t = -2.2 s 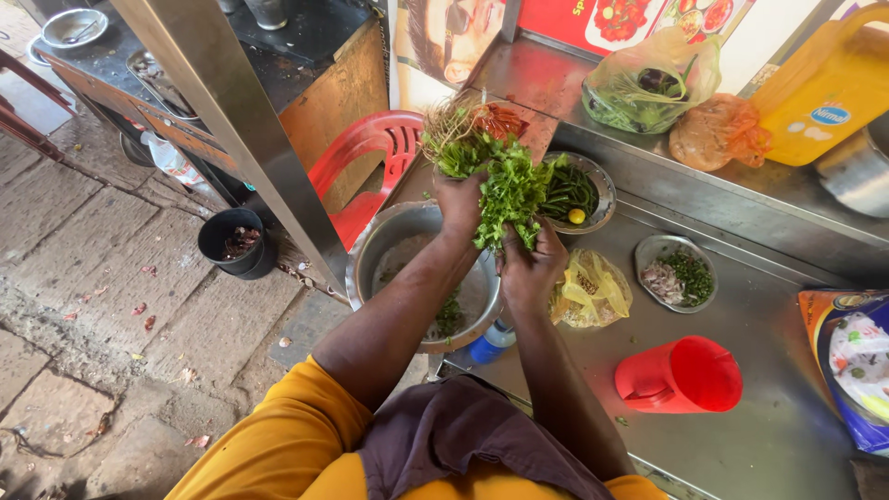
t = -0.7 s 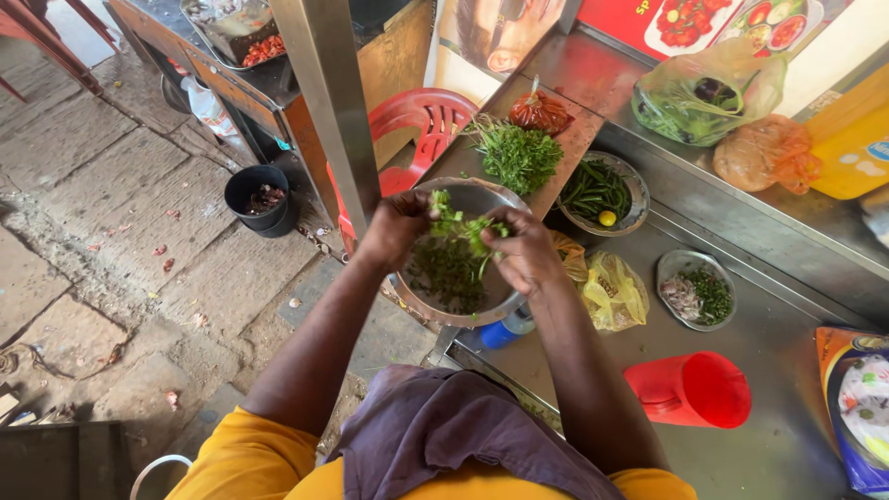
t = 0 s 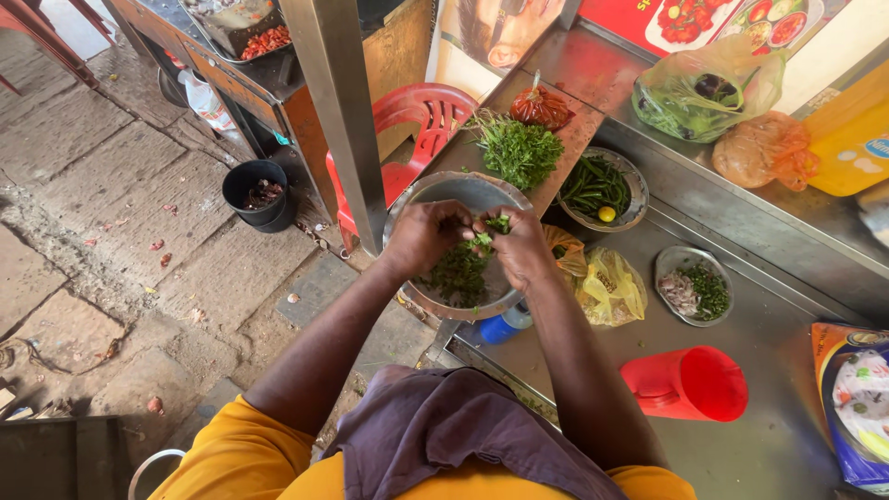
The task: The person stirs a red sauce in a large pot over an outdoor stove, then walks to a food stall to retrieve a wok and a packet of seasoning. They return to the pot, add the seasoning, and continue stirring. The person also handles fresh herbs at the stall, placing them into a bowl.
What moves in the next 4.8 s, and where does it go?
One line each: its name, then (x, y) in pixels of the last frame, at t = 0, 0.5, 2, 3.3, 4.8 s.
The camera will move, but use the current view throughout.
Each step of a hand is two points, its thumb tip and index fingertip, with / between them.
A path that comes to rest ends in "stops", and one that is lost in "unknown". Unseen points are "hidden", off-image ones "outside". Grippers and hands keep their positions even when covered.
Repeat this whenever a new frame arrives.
handful of coriander sprigs: (485, 233) (489, 219) (464, 269) hidden hidden
red seasoning packet: hidden hidden hidden (587, 62) (537, 299)
left hand: (468, 235)/(465, 227) (460, 223)/(461, 214) (442, 253)/(454, 239) (477, 260)/(475, 233) (534, 269)/(542, 257)
right hand: (477, 231)/(478, 219) (473, 226)/(479, 216) (476, 266)/(479, 253) (619, 39)/(620, 33) (563, 278)/(571, 272)

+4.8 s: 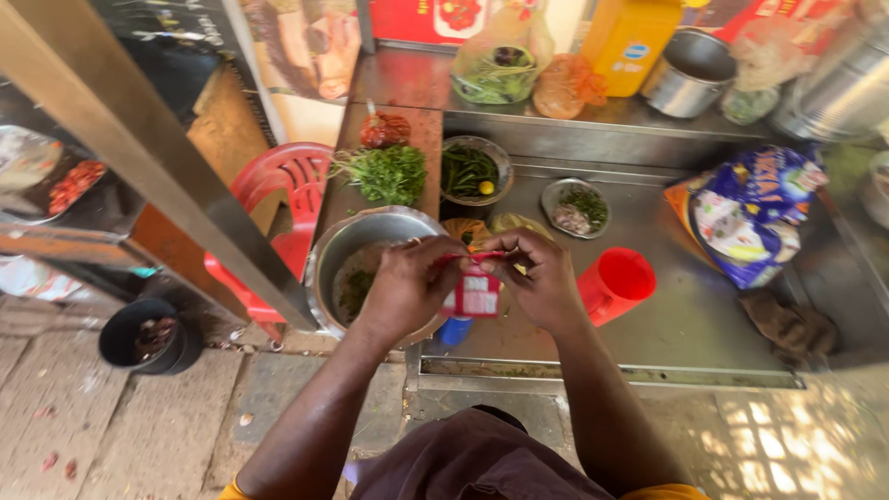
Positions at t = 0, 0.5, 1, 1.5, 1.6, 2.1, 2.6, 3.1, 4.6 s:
red seasoning packet: (475, 287) (442, 299) (427, 304) (429, 297) (428, 301) (408, 297) (386, 303) (377, 298) (419, 260)
left hand: (461, 267)/(461, 255) (436, 282)/(438, 272) (422, 274)/(423, 266) (432, 277)/(428, 265) (431, 278)/(427, 264) (410, 269)/(403, 260) (368, 277)/(360, 273) (364, 278)/(350, 271) (372, 264)/(372, 225)
right hand: (485, 262)/(488, 254) (454, 272)/(455, 269) (434, 267)/(436, 259) (431, 255)/(435, 259) (432, 254)/(435, 259) (414, 245)/(412, 250) (412, 208)/(416, 218) (411, 243)/(408, 242) (438, 256)/(445, 226)

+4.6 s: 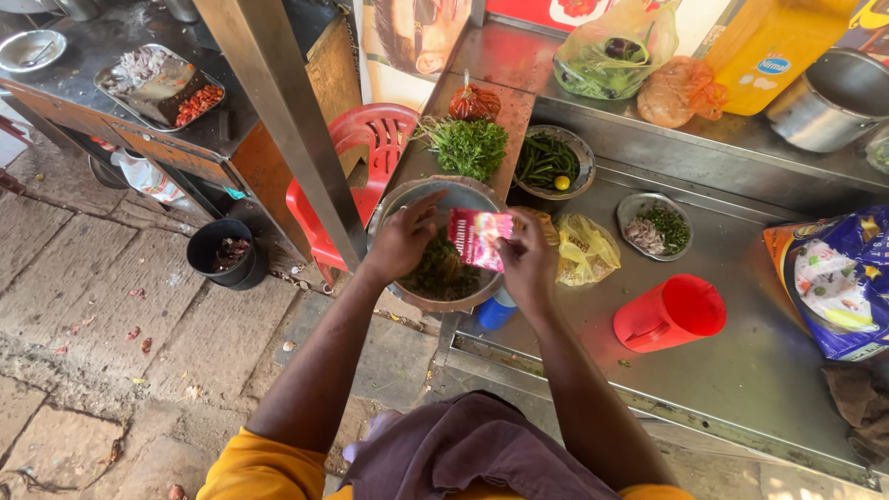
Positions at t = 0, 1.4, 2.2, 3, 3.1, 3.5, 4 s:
red seasoning packet: (479, 237) (469, 220) (487, 235) (738, 443) outside outside outside
left hand: (434, 230)/(443, 192) (448, 231)/(428, 188) (455, 242)/(440, 189) (755, 401)/(769, 399) (818, 468)/(838, 468) outside outside
right hand: (500, 238)/(514, 210) (487, 226)/(494, 198) (503, 244)/(523, 222) (737, 455)/(724, 432) outside/(765, 493) outside outside

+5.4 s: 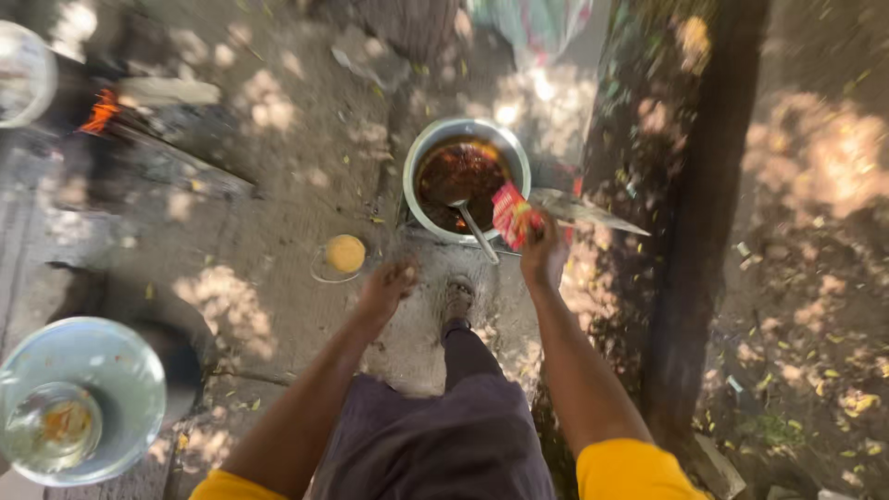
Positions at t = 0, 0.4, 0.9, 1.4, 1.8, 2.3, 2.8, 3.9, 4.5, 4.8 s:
red seasoning packet: (514, 217) (482, 177) (473, 190) (471, 189) (471, 192) (457, 181) (447, 179) stops
left hand: (420, 268)/(423, 260) (464, 185)/(477, 158) (455, 195)/(461, 191) (454, 196)/(457, 196) (453, 195)/(456, 192) (445, 195)/(441, 195) (434, 192)/(427, 182) (441, 197)/(429, 197) stops
right hand: (527, 220)/(536, 201) (489, 175)/(489, 162) (490, 166)/(484, 171) (482, 173)/(484, 178) (480, 179)/(481, 177) (479, 252)/(475, 237) (478, 258)/(478, 258) (470, 240)/(473, 241) (474, 236)/(478, 237) (476, 259)/(479, 261)

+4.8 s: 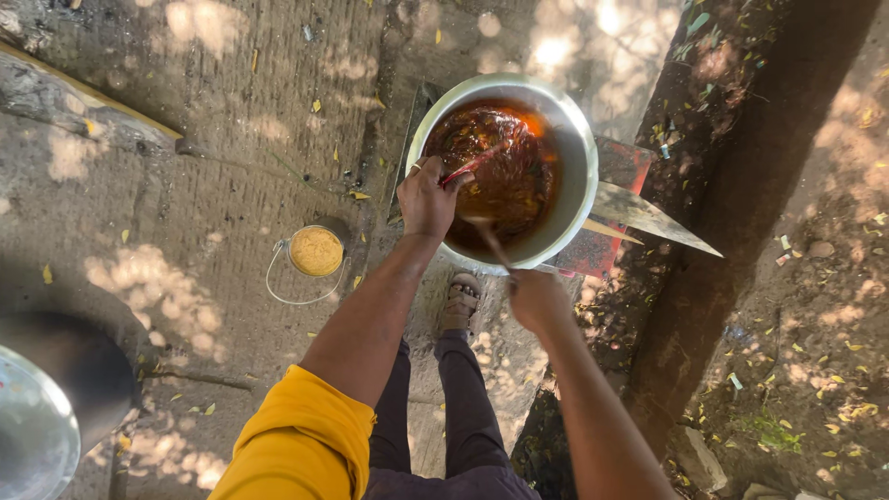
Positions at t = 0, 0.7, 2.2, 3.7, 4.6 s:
long metal ladle: (500, 256) (488, 229) (491, 256) (522, 246) (497, 223)
left hand: (469, 170)/(445, 175) (467, 164)/(452, 170) (467, 174)/(455, 168) (459, 161)/(456, 158) (469, 165)/(449, 171)
right hand: (507, 277)/(508, 274) (498, 251)/(495, 251) (503, 280)/(500, 273) (520, 281)/(524, 277) (496, 257)/(495, 251)

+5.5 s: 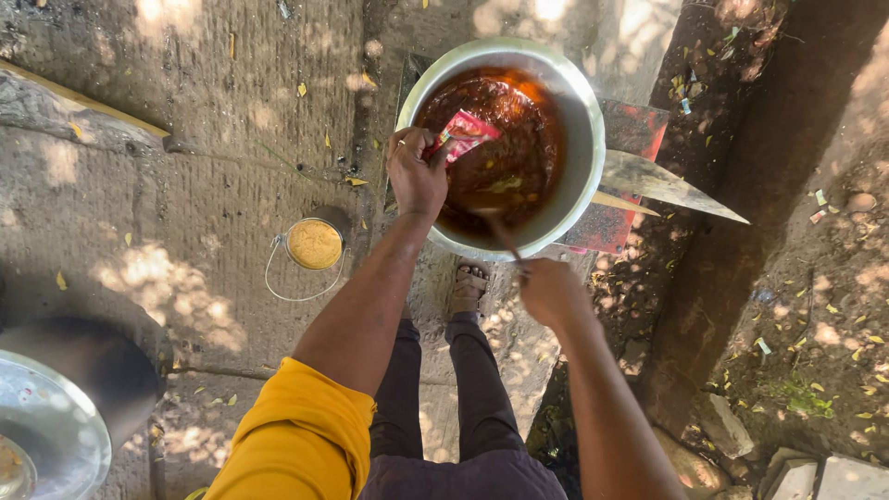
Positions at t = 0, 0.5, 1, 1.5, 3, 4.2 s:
red seasoning packet: (463, 136) (461, 139) (496, 200) (315, 142) hidden hidden
long metal ladle: (510, 246) (527, 230) (489, 237) hidden (202, 177) (498, 183)
left hand: (460, 139)/(435, 147) (454, 139)/(433, 151) (469, 206)/(462, 191) (260, 138)/(257, 123) (187, 212)/(166, 192) (363, 349)/(360, 326)
right hand: (518, 271)/(520, 268) (528, 263)/(532, 255) (503, 262)/(522, 224) (320, 119)/(327, 112) (160, 134)/(131, 142) (534, 218)/(527, 200)

